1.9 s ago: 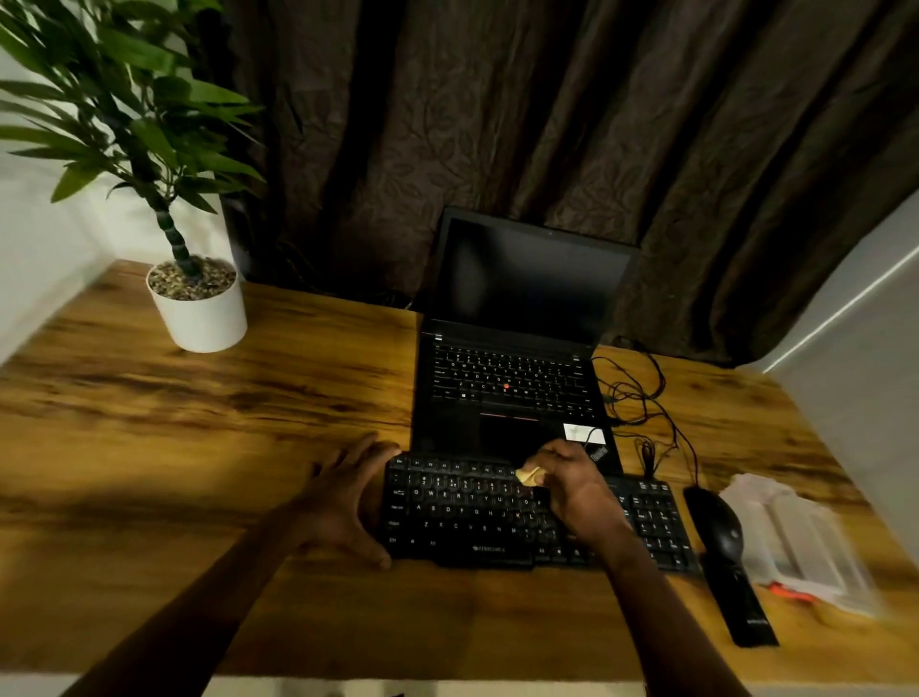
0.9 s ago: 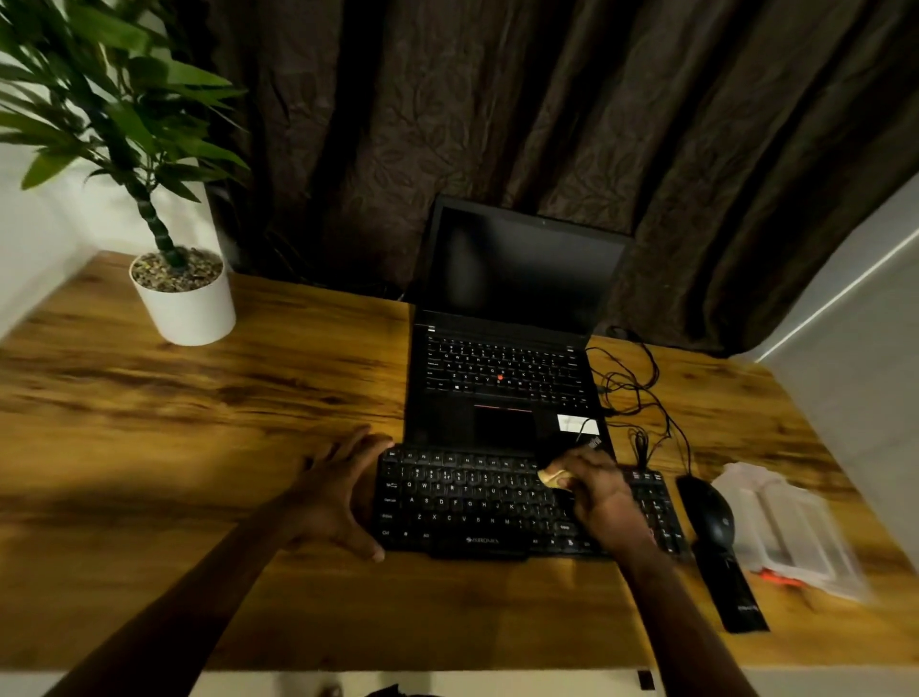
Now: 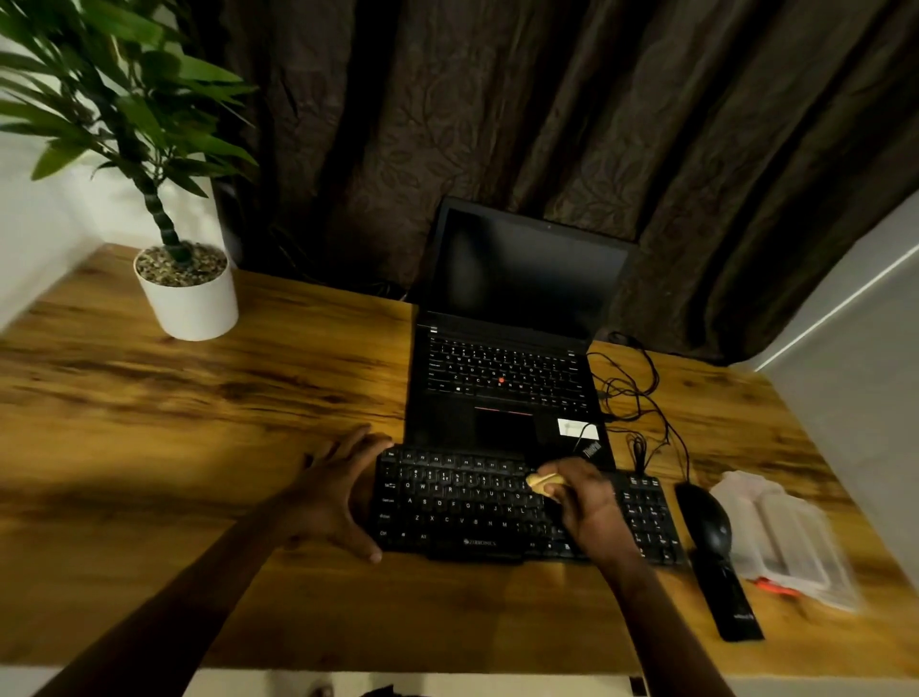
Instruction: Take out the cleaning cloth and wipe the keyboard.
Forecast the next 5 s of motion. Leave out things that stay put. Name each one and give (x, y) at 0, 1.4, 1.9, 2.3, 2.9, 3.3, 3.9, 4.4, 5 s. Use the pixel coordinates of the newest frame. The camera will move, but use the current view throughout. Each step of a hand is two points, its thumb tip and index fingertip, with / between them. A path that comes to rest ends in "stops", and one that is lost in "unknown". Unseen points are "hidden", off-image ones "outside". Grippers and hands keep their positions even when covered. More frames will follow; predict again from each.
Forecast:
small yellow cleaning cloth: (543, 483) (504, 480) (487, 477) (486, 475) (467, 474) (466, 475) (416, 468) (406, 466) (416, 474)
right hand: (552, 491)/(538, 474) (516, 481)/(498, 472) (495, 478)/(479, 470) (491, 472)/(477, 468) (473, 473)/(457, 466) (473, 474)/(456, 467) (426, 466)/(408, 462) (404, 466)/(393, 457) (419, 472)/(402, 466)

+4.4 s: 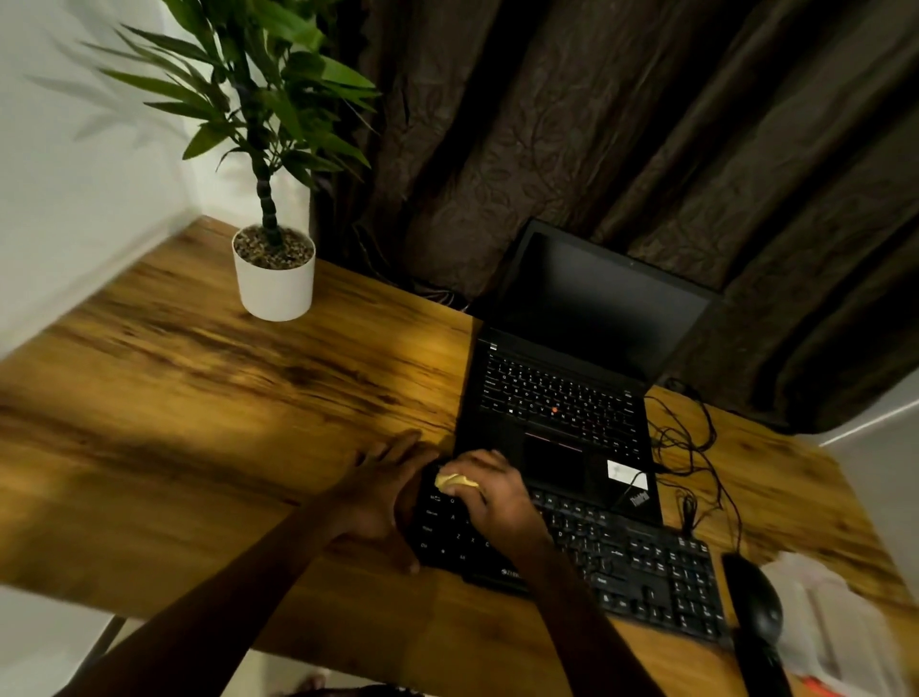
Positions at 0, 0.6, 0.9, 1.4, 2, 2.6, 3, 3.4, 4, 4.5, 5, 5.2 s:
small yellow cleaning cloth: (454, 481) (462, 492) (464, 500) (469, 503) (501, 514) (525, 516) (539, 528) (533, 524) (568, 536) (578, 540) (582, 541) (610, 546)
right hand: (451, 481)/(442, 470) (465, 490)/(450, 481) (471, 493)/(454, 491) (475, 494)/(460, 493) (513, 508)/(491, 505) (533, 512)/(514, 504) (549, 531)/(530, 519) (545, 525)/(526, 515) (577, 540)/(558, 529) (588, 548)/(572, 535) (593, 553)/(575, 536) (618, 559)/(601, 539)

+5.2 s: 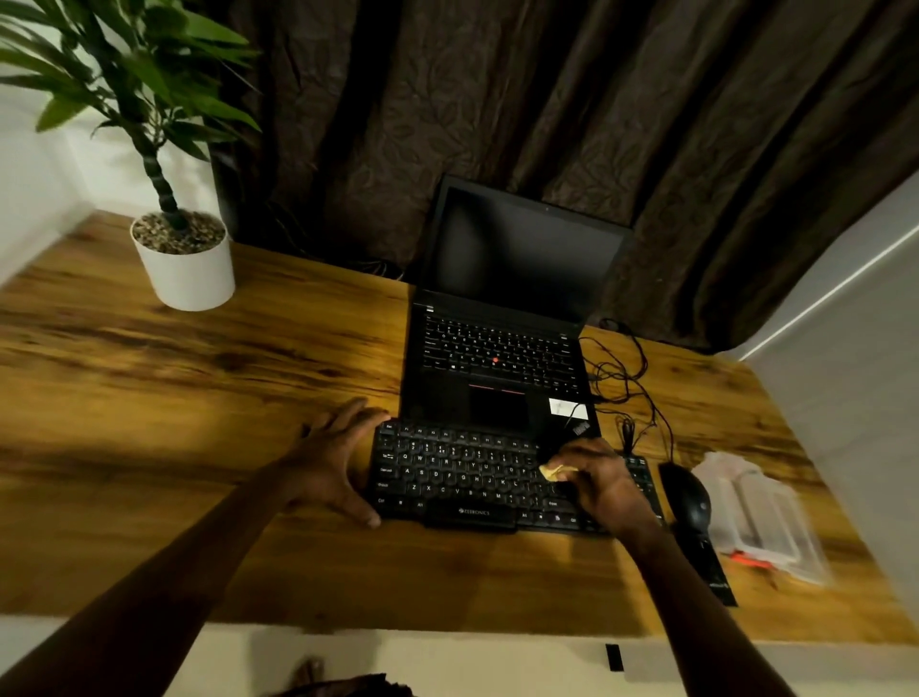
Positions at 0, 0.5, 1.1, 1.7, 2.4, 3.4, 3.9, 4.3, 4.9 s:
small yellow cleaning cloth: (556, 471) (564, 474) (558, 469) (545, 469) (561, 488) (566, 490) (537, 485) (487, 479) (461, 477)
right hand: (565, 482)/(547, 466) (580, 483)/(556, 472) (570, 477)/(549, 466) (554, 474)/(538, 464) (576, 485)/(558, 483) (573, 492)/(558, 480) (544, 490)/(531, 475) (494, 481)/(479, 465) (464, 479)/(453, 467)

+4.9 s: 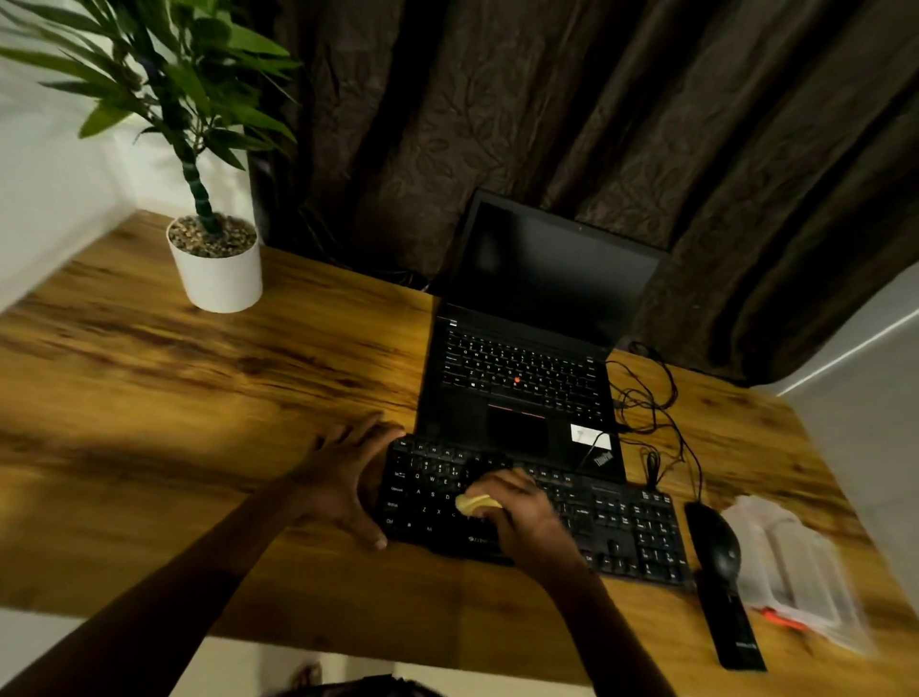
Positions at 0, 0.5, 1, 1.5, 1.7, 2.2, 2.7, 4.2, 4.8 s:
small yellow cleaning cloth: (474, 503) (452, 497) (417, 490) (396, 490) (421, 501) (428, 507) (455, 513) (523, 527) (583, 539)
right hand: (478, 505)/(466, 491) (458, 496)/(442, 484) (422, 493)/(409, 483) (403, 491)/(391, 480) (427, 499)/(413, 491) (436, 506)/(419, 498) (465, 508)/(447, 505) (528, 525)/(512, 521) (598, 549)/(574, 533)

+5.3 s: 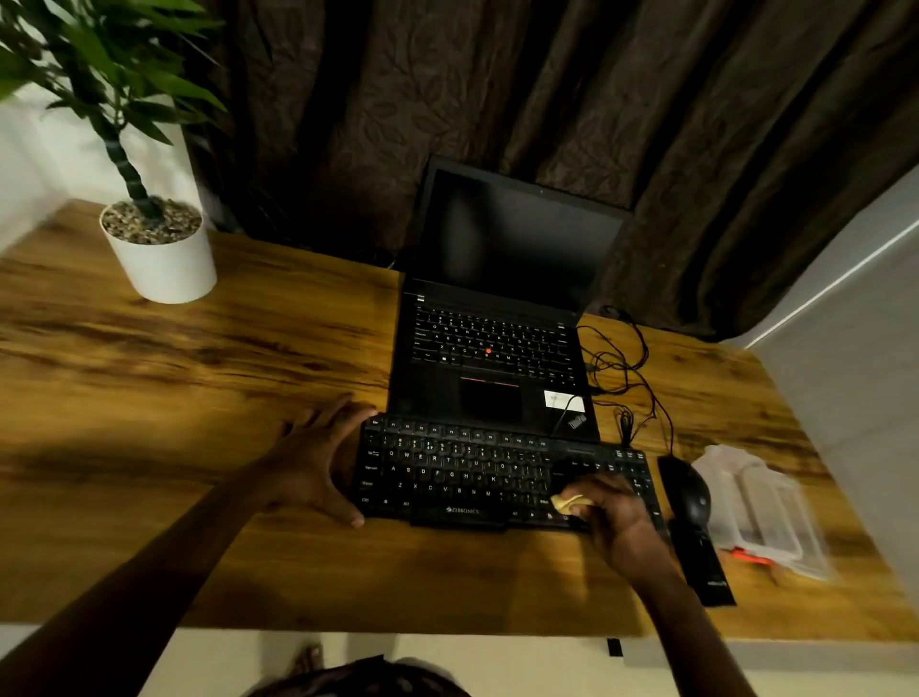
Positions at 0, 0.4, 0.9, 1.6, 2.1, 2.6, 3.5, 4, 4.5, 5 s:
small yellow cleaning cloth: (569, 503) (550, 514) (537, 518) (504, 511) (476, 514) (387, 503) (493, 509) (508, 487) (568, 457) (592, 453)
left hand: (360, 527)/(373, 405) (360, 527)/(373, 405) (358, 529)/(375, 406) (361, 525)/(374, 404) (359, 538)/(374, 405) (361, 536)/(376, 408) (356, 527)/(372, 405) (460, 529)/(428, 467) (473, 512)/(432, 463) (466, 508)/(426, 464)
right hand: (582, 512)/(560, 493) (555, 518)/(542, 506) (540, 520)/(525, 510) (511, 509)/(493, 503) (492, 512)/(469, 505) (395, 502)/(378, 492) (512, 510)/(489, 497) (518, 482)/(500, 472) (572, 459)/(558, 454) (593, 454)/(581, 451)

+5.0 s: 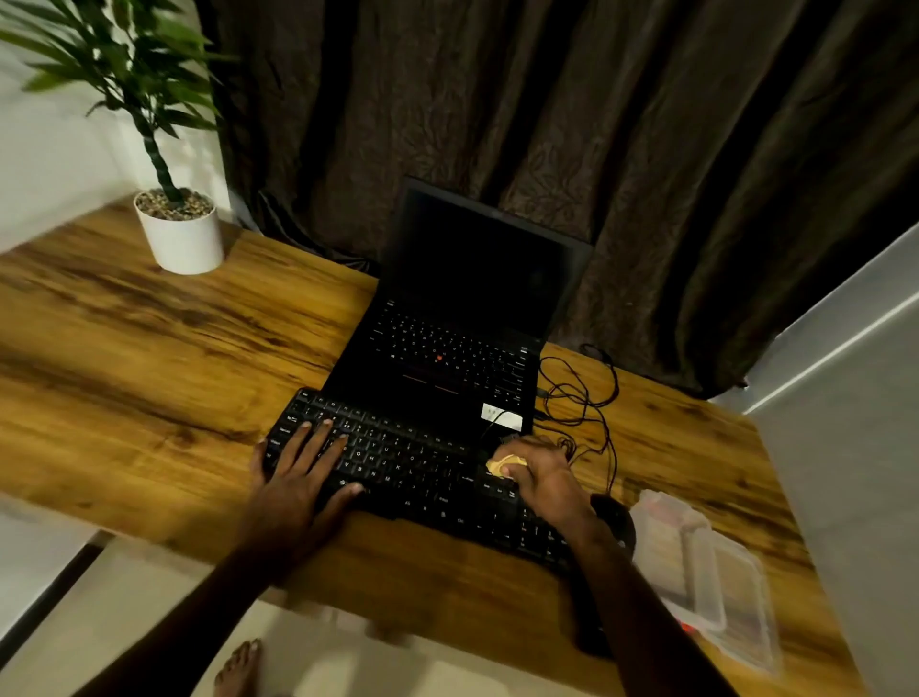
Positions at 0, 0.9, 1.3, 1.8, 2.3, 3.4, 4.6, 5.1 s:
small yellow cleaning cloth: (504, 466) (512, 475) (527, 486) (522, 494) (550, 489) (572, 480) (533, 485) (546, 492)
right hand: (507, 468)/(491, 460) (513, 479)/(500, 471) (531, 488)/(516, 480) (524, 495)/(510, 489) (556, 489)/(539, 484) (574, 479)/(559, 472) (537, 488)/(523, 480) (550, 494)/(534, 483)

